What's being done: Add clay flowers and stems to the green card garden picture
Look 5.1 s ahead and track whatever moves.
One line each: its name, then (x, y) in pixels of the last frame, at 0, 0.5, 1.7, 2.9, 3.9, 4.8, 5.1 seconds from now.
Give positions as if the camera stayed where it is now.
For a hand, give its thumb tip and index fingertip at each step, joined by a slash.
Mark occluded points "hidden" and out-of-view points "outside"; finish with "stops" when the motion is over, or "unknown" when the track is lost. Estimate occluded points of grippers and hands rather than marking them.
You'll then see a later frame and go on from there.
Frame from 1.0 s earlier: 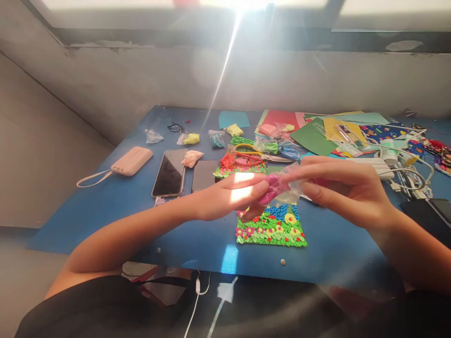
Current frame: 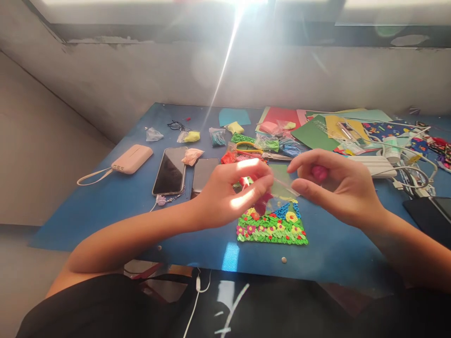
small clear bag of dark magenta clay: (271, 192) (270, 201) (267, 197) (224, 143) stops
lump of magenta clay: (319, 173) (308, 186) (304, 187) hidden (265, 219) (274, 217) (274, 212)
left hand: (274, 179)/(272, 193) (276, 189)/(275, 198) (278, 191)/(277, 194) (222, 133)/(216, 128) (273, 221)/(264, 226) (279, 221)/(276, 220) (275, 212)/(275, 219)
right hand: (282, 184)/(286, 181) (278, 192)/(282, 198) (279, 189)/(278, 196) (294, 195)/(288, 189) (279, 230)/(268, 216) (292, 225)/(280, 225) (284, 214)/(277, 211)

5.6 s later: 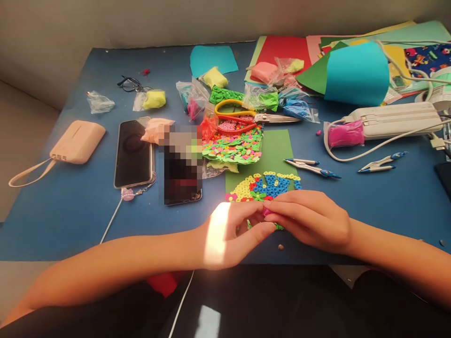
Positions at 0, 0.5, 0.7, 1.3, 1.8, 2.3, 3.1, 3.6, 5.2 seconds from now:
lump of magenta clay: (267, 212) (269, 216) (265, 216) (274, 240) (272, 224) (265, 214) (263, 218) (254, 209) hidden
left hand: (271, 223)/(271, 232) (281, 219)/(271, 230) (269, 217)/(267, 231) (279, 247)/(275, 255) (258, 229)/(267, 243) (272, 221)/(280, 231) (272, 220)/(279, 231) (263, 208)/(278, 215) unknown
right hand: (272, 217)/(263, 212) (287, 229)/(266, 226) (290, 226)/(269, 221) (277, 239)/(270, 225) (286, 230)/(270, 221) (307, 245)/(273, 226) (298, 247)/(270, 223) (317, 199)/(309, 206) (313, 168)/(303, 169)

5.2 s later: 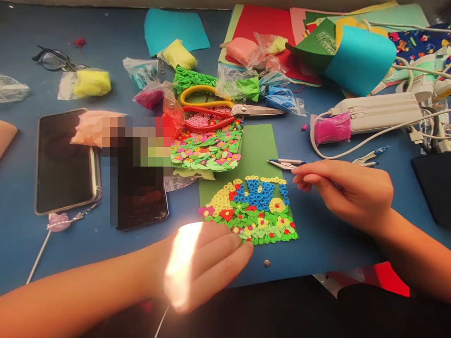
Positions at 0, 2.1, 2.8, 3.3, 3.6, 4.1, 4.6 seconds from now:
lump of magenta clay: hidden (239, 238) (242, 239) hidden hidden hidden (252, 242)
right hand: (302, 175)/(291, 177) (314, 248)/(305, 249) (290, 188)/(283, 191) (288, 184)/(281, 182) (282, 182)/(274, 181) (277, 184)/(278, 183) (275, 260)/(267, 253)

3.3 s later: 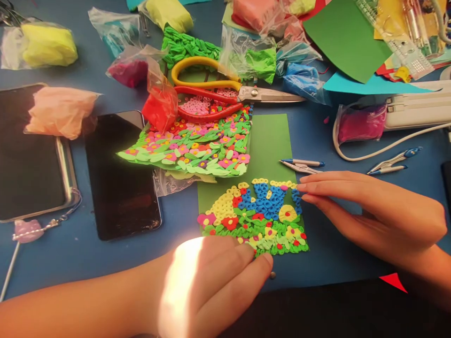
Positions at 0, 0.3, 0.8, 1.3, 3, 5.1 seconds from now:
lump of magenta clay: hidden hidden hidden (263, 267) (250, 286) (263, 296)
left hand: (243, 291)/(266, 264) (246, 288)/(267, 263) (246, 289)/(267, 264) (257, 273)/(275, 274) (236, 275)/(240, 290) (261, 298)/(267, 306)
right hand: (308, 195)/(302, 194) (299, 190)/(291, 191) (291, 192)/(294, 193) (291, 295)/(279, 279) (336, 187)/(321, 189) unknown

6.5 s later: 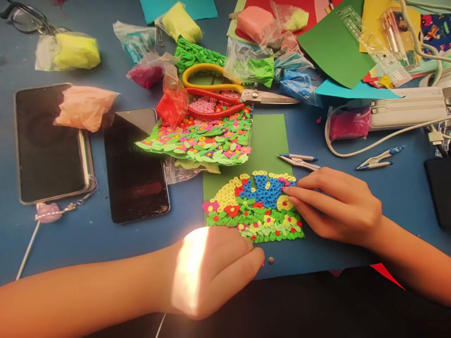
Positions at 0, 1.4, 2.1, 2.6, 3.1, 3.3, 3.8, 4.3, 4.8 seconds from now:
lump of magenta clay: (262, 265) (272, 263) (263, 263) (258, 256) (258, 252) (259, 252) (262, 263) (265, 275) hidden
left hand: (251, 266)/(258, 270) (266, 260)/(274, 267) (254, 267)/(266, 264) (250, 256)/(263, 256) (248, 254)/(258, 259) (251, 252)/(261, 256) (263, 268)/(275, 272) (253, 277)/(267, 273) (251, 280)/(266, 273)
right hand: (290, 196)/(286, 195) (284, 269)/(270, 255) (312, 184)/(306, 185) (302, 194)/(293, 196) (288, 193)/(281, 193) (296, 204)/(287, 203) (284, 278)/(273, 264) (311, 196)/(294, 199) (305, 202)/(300, 209)

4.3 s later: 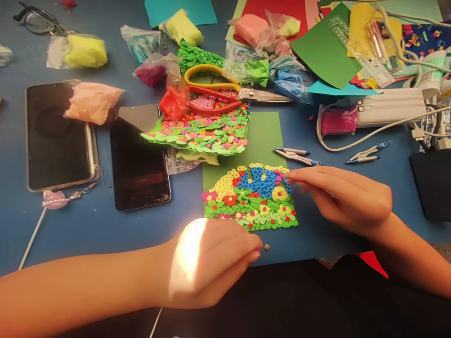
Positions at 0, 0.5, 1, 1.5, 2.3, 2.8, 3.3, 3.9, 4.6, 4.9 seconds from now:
left hand: (248, 253)/(261, 250) (246, 257)/(260, 251) (248, 256)/(261, 249) (251, 245)/(262, 244) (261, 252)/(268, 260) (248, 256)/(257, 265) (239, 261)/(251, 262) (236, 260)/(249, 260) (242, 268)/(245, 263) (246, 258)/(248, 257)
right hand: (301, 182)/(286, 184) (297, 188)/(292, 194) (284, 187)/(279, 186) (285, 204)/(283, 200) (276, 264)/(266, 253) (312, 195)/(300, 197) (318, 178)/(303, 179) (298, 183)/(288, 187) (291, 183)/(282, 184) (293, 185)/(285, 189)

